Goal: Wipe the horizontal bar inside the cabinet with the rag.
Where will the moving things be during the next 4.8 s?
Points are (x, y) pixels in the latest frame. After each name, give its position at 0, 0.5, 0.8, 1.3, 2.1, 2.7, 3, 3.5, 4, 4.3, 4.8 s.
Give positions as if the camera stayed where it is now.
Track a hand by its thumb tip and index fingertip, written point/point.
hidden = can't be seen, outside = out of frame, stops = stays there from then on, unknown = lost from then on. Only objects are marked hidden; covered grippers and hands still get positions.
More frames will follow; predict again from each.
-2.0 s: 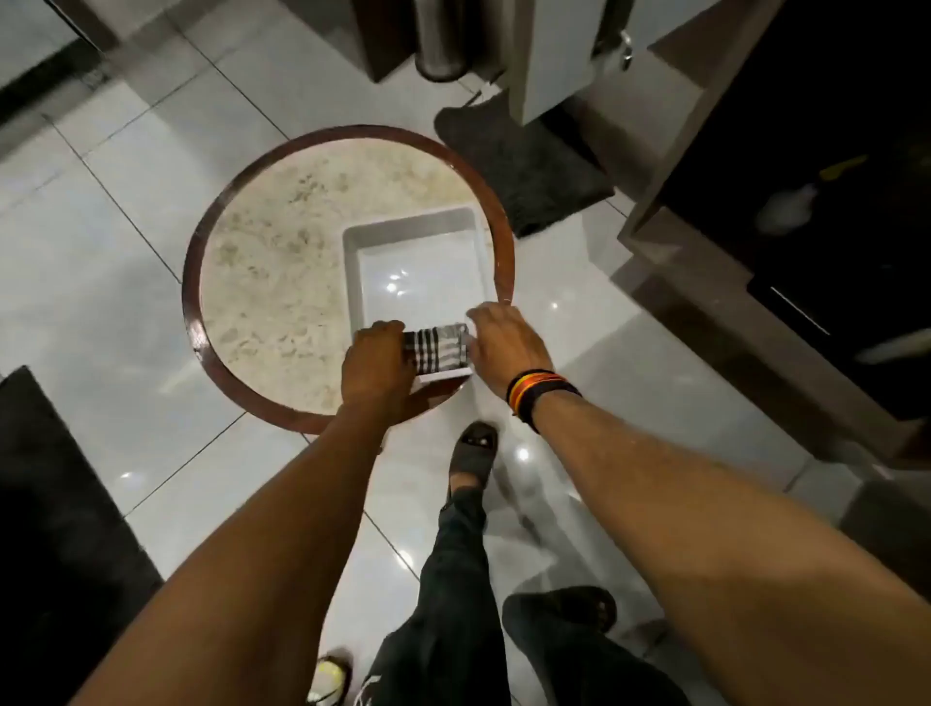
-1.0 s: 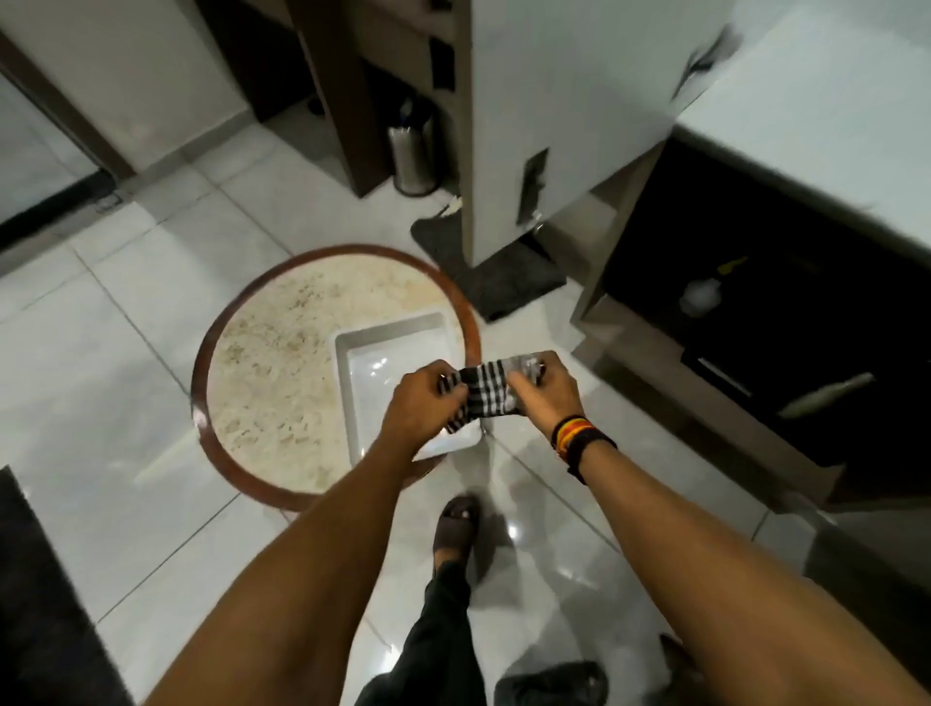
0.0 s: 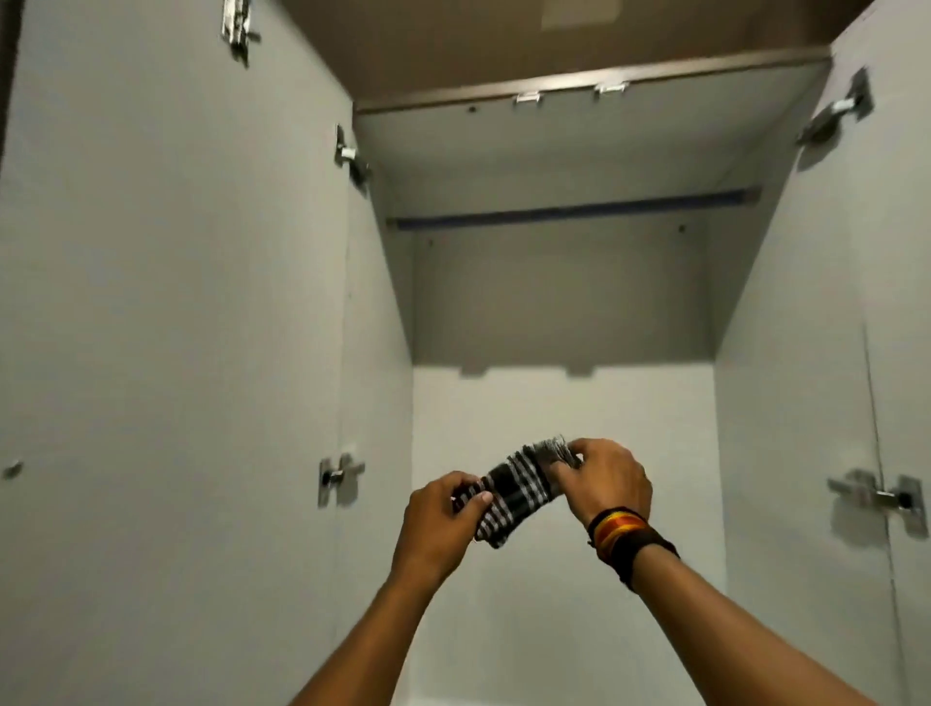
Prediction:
black and white checked rag: (516, 489) (559, 315) (594, 266) (556, 216) (712, 205) (566, 217) (518, 223) (543, 227) (430, 231) (439, 231) (582, 219)
left hand: (489, 495)/(487, 495) (518, 329)/(526, 337) (527, 278)/(519, 249) (523, 237)/(517, 207) (523, 240)/(519, 207) (509, 232)/(504, 203) (497, 226)/(493, 212) (523, 222)/(532, 209) (417, 243)/(419, 224) (425, 244)/(427, 227) (571, 233)/(578, 217)
right hand: (553, 464)/(564, 469) (582, 285)/(585, 276) (607, 237)/(608, 223) (565, 216)/(565, 200) (713, 226)/(725, 201) (574, 231)/(574, 200) (526, 231)/(532, 210) (573, 227)/(577, 201) (567, 230)/(575, 203) (563, 231)/(572, 204) (596, 219)/(605, 215)

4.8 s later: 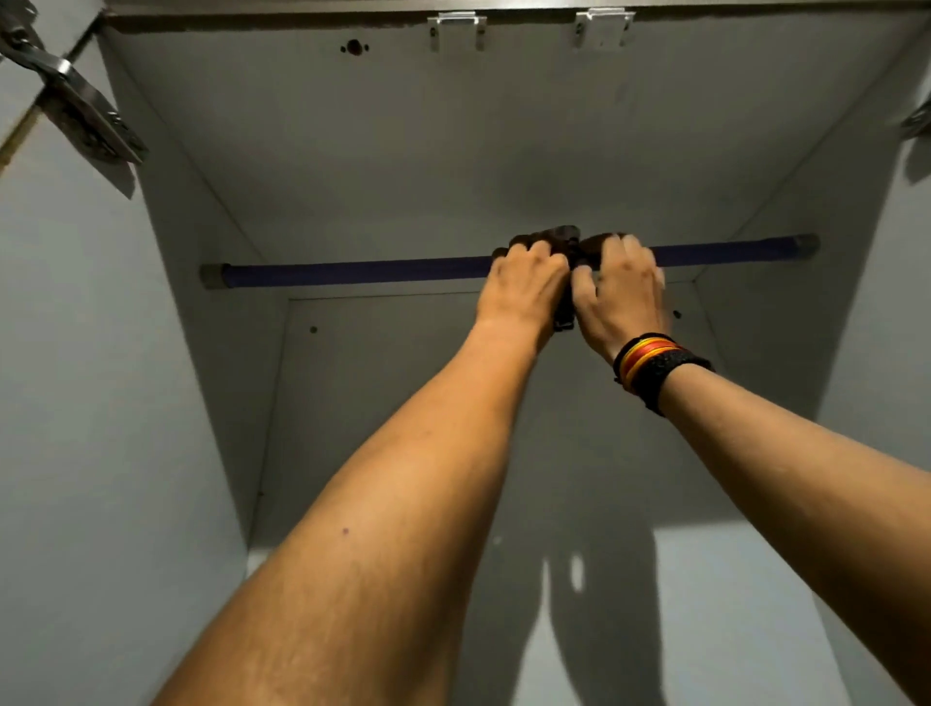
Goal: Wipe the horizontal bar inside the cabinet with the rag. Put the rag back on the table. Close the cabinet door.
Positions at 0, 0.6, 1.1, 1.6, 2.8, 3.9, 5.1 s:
black and white checked rag: (556, 269) (554, 342) (579, 523) outside hidden hidden hidden
left hand: (540, 294)/(548, 269) (524, 351)/(529, 361) (536, 513)/(521, 522) outside unknown
right hand: (584, 266)/(595, 264) (568, 352)/(556, 341) (621, 505)/(633, 507) outside unknown

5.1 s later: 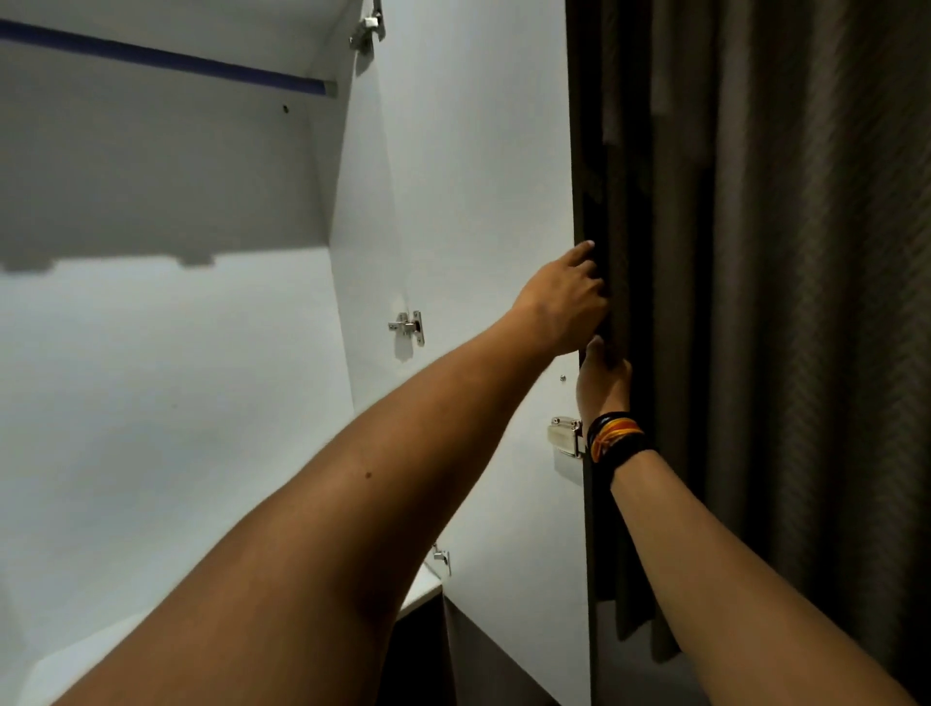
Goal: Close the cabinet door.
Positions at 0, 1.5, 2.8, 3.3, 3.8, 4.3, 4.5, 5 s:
brown cabinet door with white inner face: (487, 313) (324, 272) (330, 282) stops
left hand: (580, 327)/(587, 302) (213, 334)/(221, 326) unknown
right hand: (598, 342)/(597, 352) (224, 386)/(209, 386) unknown

